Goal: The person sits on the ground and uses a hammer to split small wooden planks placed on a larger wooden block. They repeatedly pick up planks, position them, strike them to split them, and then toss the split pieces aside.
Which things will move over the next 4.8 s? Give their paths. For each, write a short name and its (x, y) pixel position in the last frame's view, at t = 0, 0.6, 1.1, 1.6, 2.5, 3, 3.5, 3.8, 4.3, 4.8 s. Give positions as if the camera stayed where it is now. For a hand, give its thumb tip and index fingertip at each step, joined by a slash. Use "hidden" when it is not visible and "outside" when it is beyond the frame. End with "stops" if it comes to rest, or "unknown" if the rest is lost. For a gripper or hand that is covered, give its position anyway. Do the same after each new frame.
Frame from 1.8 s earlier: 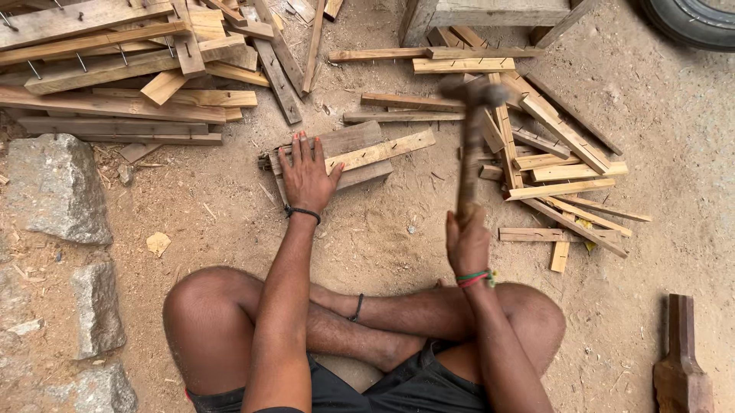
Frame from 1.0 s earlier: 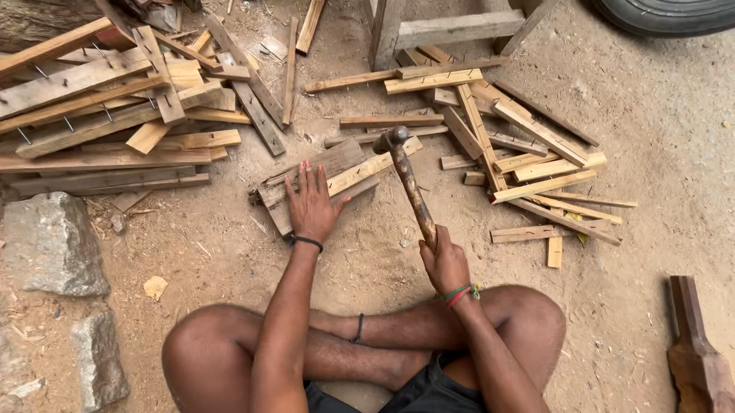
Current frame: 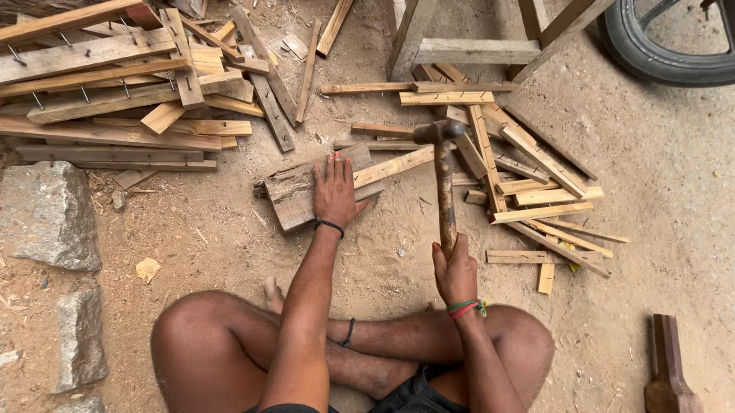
ball-peen hammer with wooden handle: (444, 184) (423, 211) (410, 226) (412, 237) (406, 227) (425, 223) (420, 277) (478, 254) (443, 260) (462, 229)
pale yellow plank with nails: (388, 168) (391, 159) (393, 180) (391, 192) (403, 199) (404, 199) (405, 195) (405, 200) (412, 199) (412, 206)
large weathered wooden block: (319, 186) (319, 186) (317, 190) (314, 214) (315, 232) stops
left hand: (370, 201)/(344, 157) (369, 199)/(347, 155) (367, 213)/(345, 161) (359, 228)/(337, 183) (379, 210)/(355, 177) (348, 194)/(337, 182) (352, 190)/(345, 193) (357, 192)/(349, 195) (358, 192)/(352, 195) (361, 197)/(354, 197)
right hand: (435, 247)/(449, 248) (427, 251)/(439, 253) (385, 203)/(394, 197) (366, 217)/(379, 213) (403, 255)/(421, 250) (423, 237)/(428, 239) (420, 291)/(421, 291) (458, 301)/(472, 278) (429, 289)/(434, 288) (441, 264)/(449, 256)

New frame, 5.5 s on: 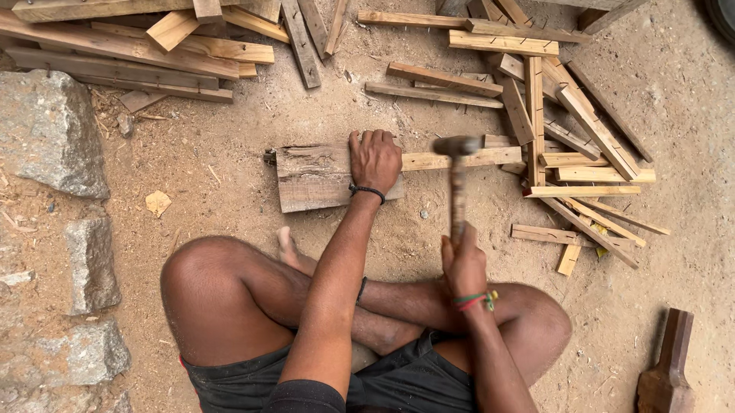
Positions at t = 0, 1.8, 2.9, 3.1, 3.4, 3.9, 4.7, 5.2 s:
ball-peen hammer with wooden handle: (458, 195) (429, 258) (439, 258) (438, 251) (437, 253) (432, 263) (479, 295) (511, 278)
pale greyish plank with nails: (433, 95) (433, 95) (454, 94) (433, 96) (400, 150) (390, 161) (379, 172) (377, 176)
left hand: (392, 143)/(385, 142) outside (390, 103)/(386, 92) (366, 121)/(355, 114) (353, 174)/(335, 152) (350, 179)/(329, 140) (328, 188)/(323, 146) (345, 183)/(318, 137)
right hand: (451, 234)/(465, 225) (418, 273)/(436, 263) (426, 281)/(446, 268) (426, 277)/(443, 264) (425, 277)/(440, 265) (421, 283)/(434, 273) (443, 336)/(447, 327) (471, 316)/(475, 319)

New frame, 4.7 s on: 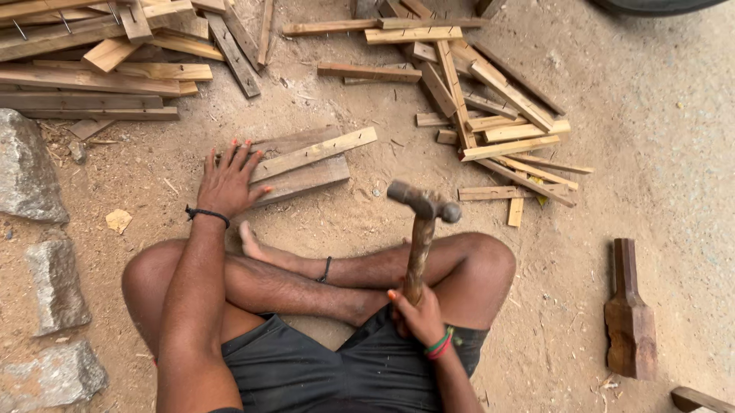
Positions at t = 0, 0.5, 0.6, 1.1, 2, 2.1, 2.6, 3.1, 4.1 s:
ball-peen hammer with wooden handle: (420, 247) (445, 223) (442, 205) (436, 193) (415, 151) (421, 149) (413, 188) (450, 156) (417, 164)
pale greyish plank with nails: (308, 154) (305, 157) (304, 157) (300, 156) (293, 154) (294, 156) (297, 147) (314, 145) (318, 135)
left hand: (272, 184)/(261, 147) (286, 175)/(255, 139) (282, 171)/(256, 139) (266, 169)/(257, 144) (279, 177)/(263, 143) (278, 177)/(261, 143) (285, 174)/(264, 141) (300, 172)/(277, 139) (309, 167)/(284, 133)
right hand: (395, 290)/(399, 283) (416, 266)/(421, 269) (412, 256)/(418, 260) (409, 241)/(415, 242) (395, 206)/(408, 210) (396, 204)/(408, 209) (407, 228)/(419, 230) (410, 213)/(419, 211) (399, 214)/(406, 221)

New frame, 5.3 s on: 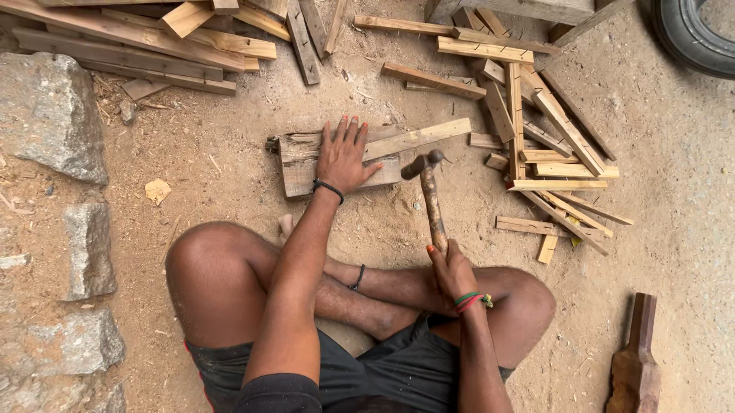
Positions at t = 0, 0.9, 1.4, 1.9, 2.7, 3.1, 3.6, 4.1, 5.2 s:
ball-peen hammer with wooden handle: (432, 206) (380, 227) (380, 227) (380, 227) (388, 226) (388, 216) (449, 227) (443, 203) (443, 200)
pale greyish plank with nails: (408, 140) (409, 138) (436, 147) (383, 213) (371, 187) (389, 184) (392, 177) stops
left hand: (380, 162)/(361, 122) (382, 203)/(372, 166) (419, 255)/(420, 200) (364, 219)/(363, 188) (356, 192)/(334, 208) (376, 197)/(366, 212) (373, 196)/(362, 210) (369, 198)/(355, 211) (370, 195)/(354, 206)
right hand: (428, 247)/(439, 254) (400, 192)/(400, 197) (431, 186)/(427, 185) (430, 232)/(433, 221) (409, 208)/(415, 215) (393, 206)/(385, 208) (446, 221)/(445, 221) (442, 199)/(449, 201) (434, 204)/(443, 206)

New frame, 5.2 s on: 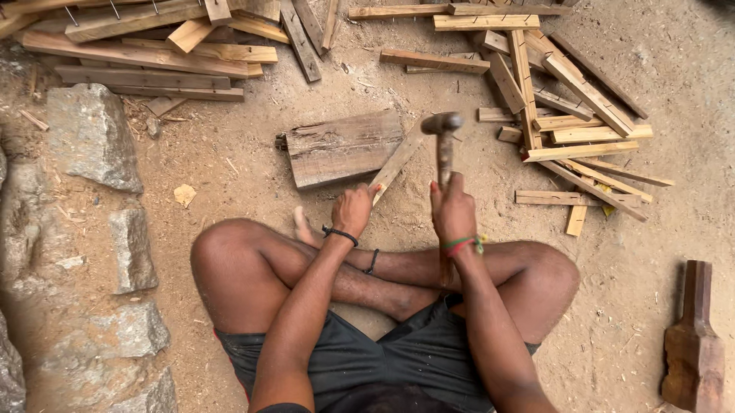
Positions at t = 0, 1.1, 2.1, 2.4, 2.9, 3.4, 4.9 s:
ball-peen hammer with wooden handle: (444, 178) (424, 222) (438, 216) (431, 225) (430, 222) (433, 213) (498, 194)
reddish-brown plank with nails: (434, 61) (434, 61) (434, 61) (451, 65) (407, 125) (397, 142) (400, 139)
left hand: (376, 183)/(364, 196) outside (387, 72)/(380, 38) (412, 67)/(404, 56) (354, 124)/(363, 110) (378, 163)/(349, 132) (379, 156)/(368, 128)
right hand: (434, 183)/(444, 183) (409, 211)/(431, 221) (447, 229)/(430, 231) (432, 242)/(422, 244) (426, 237)/(420, 241) (428, 228)/(421, 229) (463, 235)/(471, 230)

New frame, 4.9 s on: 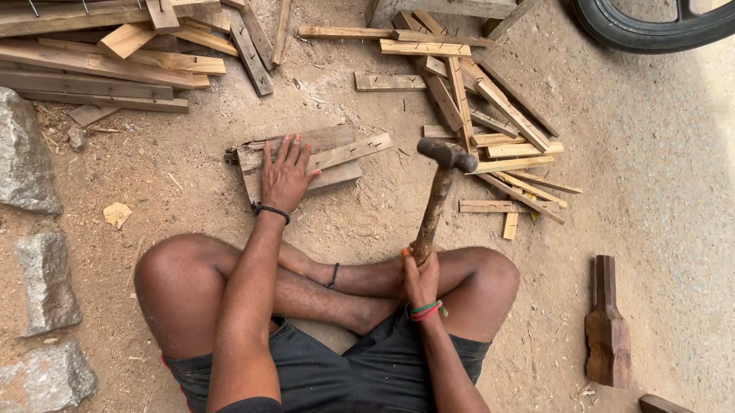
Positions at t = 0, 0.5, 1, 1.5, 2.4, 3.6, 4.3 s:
ball-peen hammer with wooden handle: (434, 206) (564, 186) (443, 168) (406, 169) (397, 166) (432, 180) (482, 156)
left hand: (320, 170)/(308, 142) (322, 177)/(305, 143) (326, 183)/(302, 139) (327, 188)/(301, 144) (326, 184)/(300, 141) (321, 170)/(301, 137) (338, 184)/(308, 139)
right hand: (404, 247)/(411, 242) (468, 221)/(487, 215) (413, 216)/(426, 217) (405, 208)/(420, 207) (404, 213)/(417, 204) (413, 232)/(423, 232) (429, 209)/(440, 210)

